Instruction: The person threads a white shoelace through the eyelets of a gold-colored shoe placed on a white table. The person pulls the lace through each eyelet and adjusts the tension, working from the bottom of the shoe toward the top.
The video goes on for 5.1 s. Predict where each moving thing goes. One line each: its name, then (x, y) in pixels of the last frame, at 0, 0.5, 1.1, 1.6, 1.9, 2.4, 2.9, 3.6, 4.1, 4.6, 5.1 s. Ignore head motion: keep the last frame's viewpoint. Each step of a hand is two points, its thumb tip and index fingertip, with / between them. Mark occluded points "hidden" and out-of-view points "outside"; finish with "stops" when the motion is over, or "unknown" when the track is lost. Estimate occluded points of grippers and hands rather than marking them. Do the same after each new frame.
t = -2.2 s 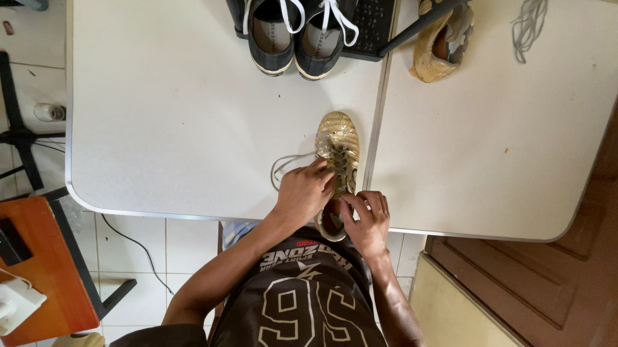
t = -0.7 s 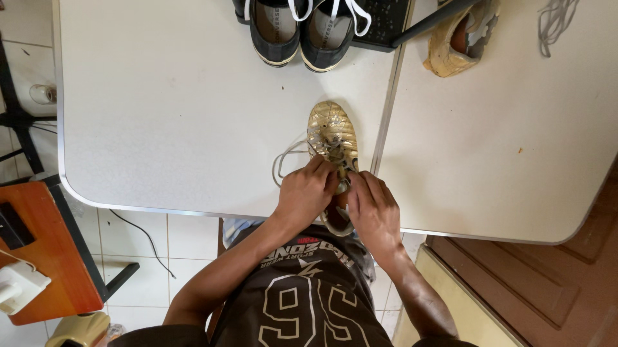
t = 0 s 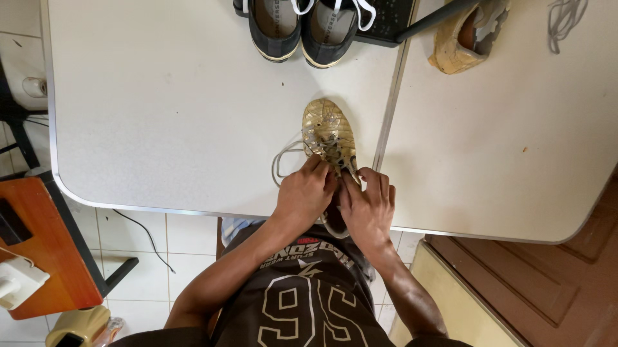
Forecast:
white shoelace: (331, 157) (331, 157) (332, 159) (333, 161) (334, 163) (334, 164) (334, 164) (337, 167) (337, 169) (339, 169) (353, 180)
left hand: (332, 177)/(326, 174) (331, 176)/(325, 175) (331, 173)/(333, 171) (331, 171)/(333, 170) (332, 174)/(334, 172) (331, 172)/(332, 171) (335, 175)/(335, 171) (334, 178)/(333, 171) (318, 163)/(314, 160) (317, 177)/(315, 170) (348, 186)/(353, 179)
right hand: (346, 187)/(348, 175) (346, 186)/(348, 176) (344, 188)/(346, 177) (339, 188)/(342, 177) (342, 185)/(350, 172) (340, 185)/(347, 169) (338, 186)/(345, 169) (348, 173)/(346, 167) (365, 171)/(363, 165) (377, 187)/(373, 181) (391, 186)/(388, 181)

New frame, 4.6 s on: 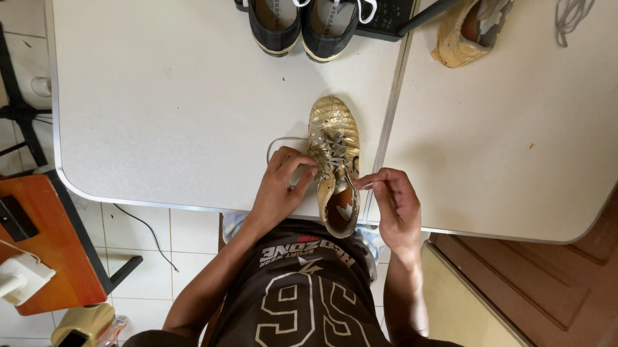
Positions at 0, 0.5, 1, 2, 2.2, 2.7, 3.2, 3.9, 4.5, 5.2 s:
white shoelace: (338, 164) (353, 174) (363, 158) (344, 165) (347, 166) (354, 170) (352, 169) (368, 153) (342, 161) (345, 165)
left hand: (316, 172)/(314, 165) (347, 181)/(353, 174) (365, 162)/(364, 155) (331, 163)/(326, 158) (336, 170)/(337, 161) (343, 177)/(349, 167) (351, 168)/(354, 157) (369, 162)/(368, 152) (328, 168)/(322, 159) (322, 180)/(319, 173)
right hand: (377, 182)/(372, 176) (391, 180)/(388, 175) (378, 166)/(380, 151) (373, 173)/(371, 166) (371, 176)/(369, 168) (377, 177)/(376, 169) (384, 171)/(382, 154) (356, 167)/(357, 154) (364, 173)/(362, 166) (374, 189)/(372, 184)

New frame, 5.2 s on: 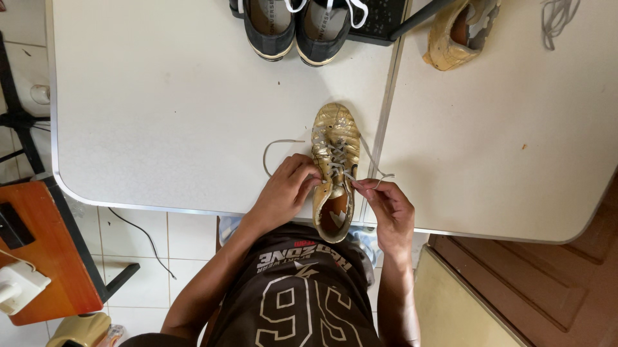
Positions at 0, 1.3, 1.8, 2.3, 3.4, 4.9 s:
left hand: (318, 184)/(315, 176) (331, 186)/(326, 176) (323, 180)/(315, 179) (318, 178)/(313, 178) (328, 202)/(335, 184) (320, 176)/(322, 168)
right hand: (369, 192)/(368, 187) (358, 192)/(358, 182) (381, 190)/(373, 187) (382, 191)/(375, 189) (354, 197)/(359, 184) (362, 183)/(365, 169)

